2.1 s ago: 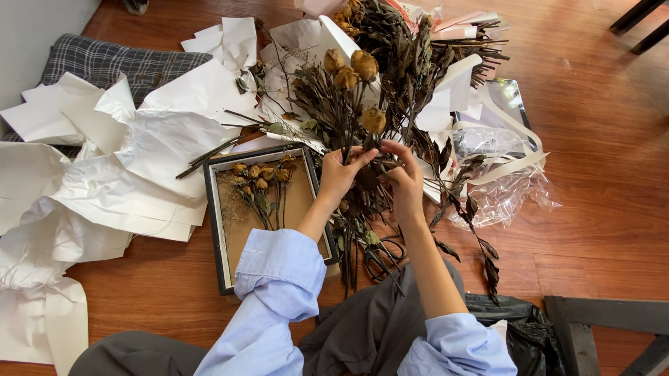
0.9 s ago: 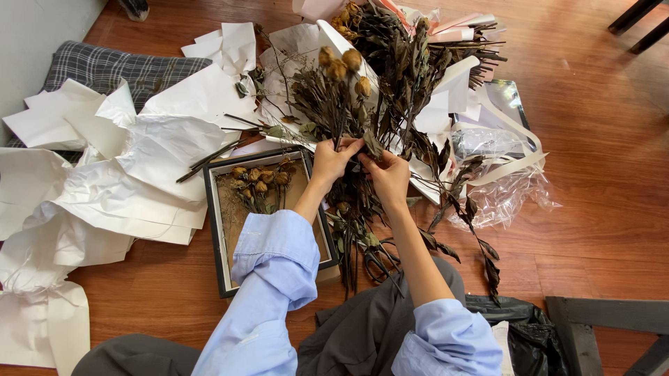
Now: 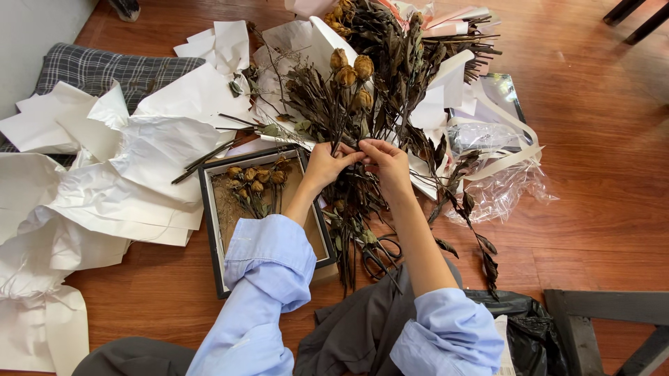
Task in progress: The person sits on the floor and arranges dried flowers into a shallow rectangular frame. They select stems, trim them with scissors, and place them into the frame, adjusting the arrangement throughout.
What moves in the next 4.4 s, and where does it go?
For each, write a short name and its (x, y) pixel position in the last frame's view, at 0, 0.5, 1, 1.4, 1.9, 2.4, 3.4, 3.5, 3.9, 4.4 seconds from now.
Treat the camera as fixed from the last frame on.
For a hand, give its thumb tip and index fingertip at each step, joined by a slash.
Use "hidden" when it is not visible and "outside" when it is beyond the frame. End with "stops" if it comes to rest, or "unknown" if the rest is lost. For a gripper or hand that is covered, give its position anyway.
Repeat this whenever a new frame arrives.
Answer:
bunch of dried yellow roses: (343, 104) (331, 97) (306, 101) (319, 102) (338, 122) (319, 119) (331, 116) (332, 116) (321, 118) (324, 120)
left hand: (362, 154)/(354, 158) (355, 140)/(354, 140) (346, 133)/(347, 136) (348, 139)/(348, 141) (351, 150)/(352, 162) (327, 144)/(339, 156) (359, 159)/(358, 159) (359, 158)/(357, 158) (348, 155)/(347, 156) (351, 158)/(351, 155)
right hand: (365, 144)/(362, 143) (358, 150)/(359, 148) (373, 152)/(371, 152) (350, 178)/(352, 174) (347, 169)/(347, 162) (366, 211)/(371, 214) (364, 177)/(367, 172) (365, 173)/(366, 168) (387, 176)/(387, 176) (362, 176)/(360, 170)

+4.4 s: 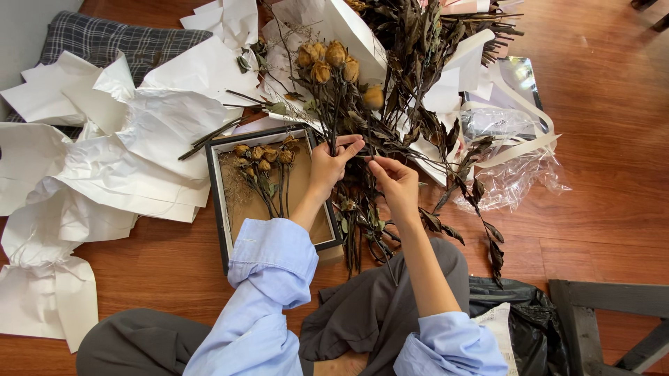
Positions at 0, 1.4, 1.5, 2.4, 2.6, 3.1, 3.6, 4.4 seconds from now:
bunch of dried yellow roses: (332, 102) (318, 111) (315, 112) (337, 100) (332, 94) (291, 103) (314, 95) (326, 117)
left hand: (359, 144)/(360, 141) (350, 146)/(340, 164) (351, 149)/(343, 165) (365, 146)/(364, 150) (358, 137)/(356, 138) (328, 129)/(331, 139) (343, 132)/(349, 132) (359, 154)/(358, 151)
right hand: (370, 164)/(368, 157) (372, 196)/(374, 194) (379, 181)/(378, 179) (384, 154)/(373, 157) (374, 165)/(380, 154) (409, 165)/(407, 161) (396, 163)/(392, 152) (368, 163)/(370, 161)

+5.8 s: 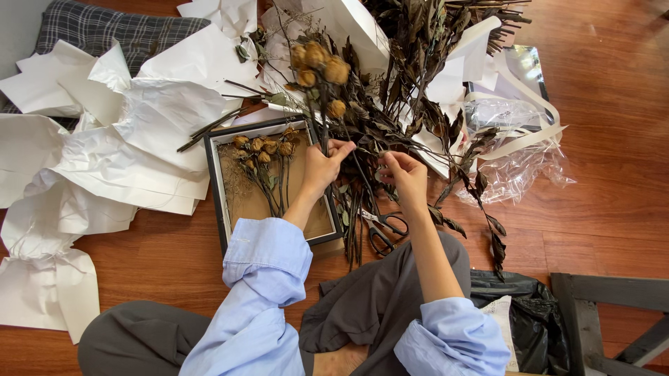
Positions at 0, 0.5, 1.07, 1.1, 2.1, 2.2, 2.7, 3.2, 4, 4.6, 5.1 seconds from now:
bunch of dried yellow roses: (322, 107) (312, 106) (338, 116) (339, 114) (348, 146) (345, 147) (332, 139) (307, 143) (359, 125) (349, 107) (371, 113)
left hand: (352, 145)/(352, 150) (346, 141)/(344, 149) (349, 139)/(362, 146) (350, 139)/(363, 147) (357, 201)/(344, 200) (354, 200)/(346, 200) (339, 186)/(336, 182) (309, 174)/(318, 188) (359, 163)/(355, 176) (346, 129)/(357, 143) (368, 153)/(372, 161)
right hand: (385, 154)/(382, 150) (382, 156)/(379, 155) (357, 156)/(358, 147) (356, 155)/(357, 146) (334, 175)/(325, 173) (329, 174)/(322, 175) (319, 158)/(321, 161) (301, 154)/(297, 168) (349, 150)/(346, 155) (347, 180)/(341, 176) (364, 173)/(354, 186)

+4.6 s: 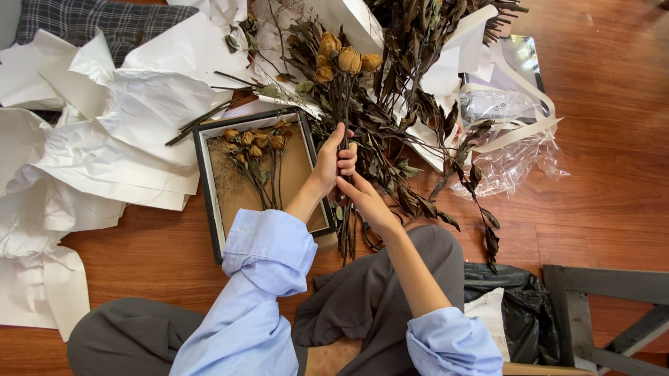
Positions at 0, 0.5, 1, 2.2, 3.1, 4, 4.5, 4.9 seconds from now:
bunch of dried yellow roses: (343, 104) (365, 111) (356, 110) (346, 108) (354, 61) (405, 69) (394, 81) (395, 81)
black-handled scissors: (370, 232) (370, 232) (367, 226) (394, 150) (439, 183) (423, 149) (417, 155) (415, 152)
left hand: (340, 128)/(351, 141) (363, 152)/(367, 160) (347, 142)/(354, 149) (332, 136)/(345, 154) (349, 93)/(358, 106) (383, 105)/(381, 116) (386, 122)/(374, 130) (386, 125)/(375, 130)
right hand: (342, 179)/(336, 175) (359, 171)/(349, 184) (372, 245)/(385, 222) (379, 140)/(363, 144) (424, 184)/(432, 197) (438, 164)/(439, 151) (428, 165)/(433, 159) (416, 175)/(439, 166)

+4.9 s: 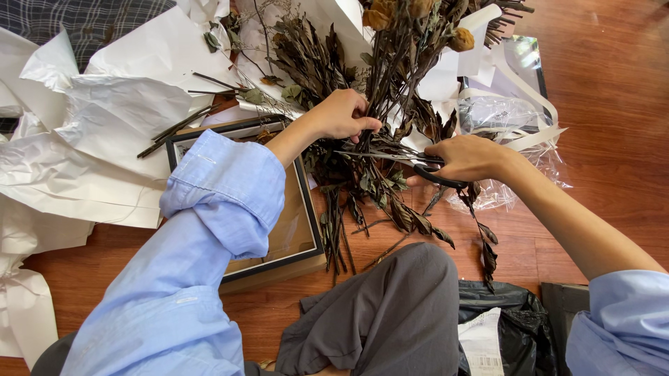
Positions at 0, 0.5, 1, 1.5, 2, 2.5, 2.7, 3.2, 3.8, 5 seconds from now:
bunch of dried yellow roses: (392, 75) (391, 72) (378, 72) (373, 66) (361, 65) (357, 61) (368, 61) (372, 61) (363, 67) (351, 69)
black-handled scissors: (412, 161) (407, 153) (403, 151) (400, 151) (399, 155) (409, 148) (405, 148) (403, 144) (393, 149) (392, 147)
left hand: (380, 125)/(368, 130) (377, 117)/(355, 120) (373, 117)/(356, 114) (378, 111)/(369, 116) (372, 109)/(362, 117) (370, 105)/(353, 119) (375, 105)/(354, 118) (372, 105)/(357, 116) (365, 107)/(356, 118) (363, 109)/(352, 118)
right hand: (412, 186)/(437, 171) (421, 166)/(431, 155) (423, 161)/(438, 158) (416, 162)/(428, 154) (417, 169)/(437, 163) (413, 176)/(444, 149) (405, 175)/(442, 149) (399, 168)/(443, 150) (407, 159)/(429, 154) (413, 159)/(422, 160)

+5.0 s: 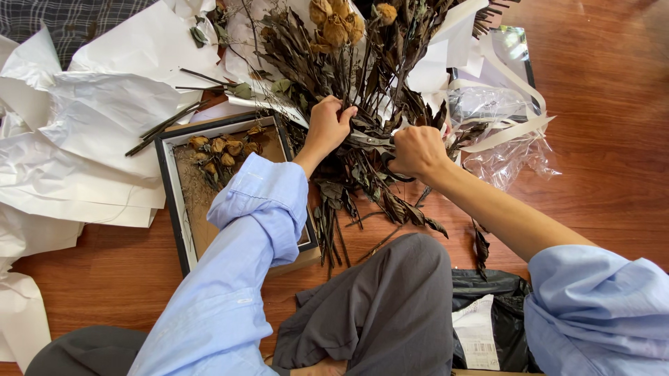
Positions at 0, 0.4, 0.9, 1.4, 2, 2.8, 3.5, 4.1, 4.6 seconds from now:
bunch of dried yellow roses: (343, 69) (357, 62) (302, 62) (172, 160) (166, 190) (193, 193) (258, 174) (248, 181) (251, 174)
black-handled scissors: (385, 144) (388, 144) (385, 165) (348, 204) (337, 222) stops
left hand: (355, 108)/(345, 117) (371, 109)/(364, 115) (324, 106)/(325, 118) (216, 209)/(223, 218) (215, 228)/(222, 239) (230, 236)/(235, 246) (269, 219)/(263, 227) (264, 217)/(243, 229) (274, 194)/(246, 162)
right hand: (406, 156)/(414, 156) (405, 148)/(412, 152) (401, 178)/(416, 177) (360, 220)/(376, 213) (262, 189)/(271, 181) (293, 121)/(255, 95) (275, 54)/(277, 54) (350, 101)/(351, 100) (286, 205)/(285, 202)

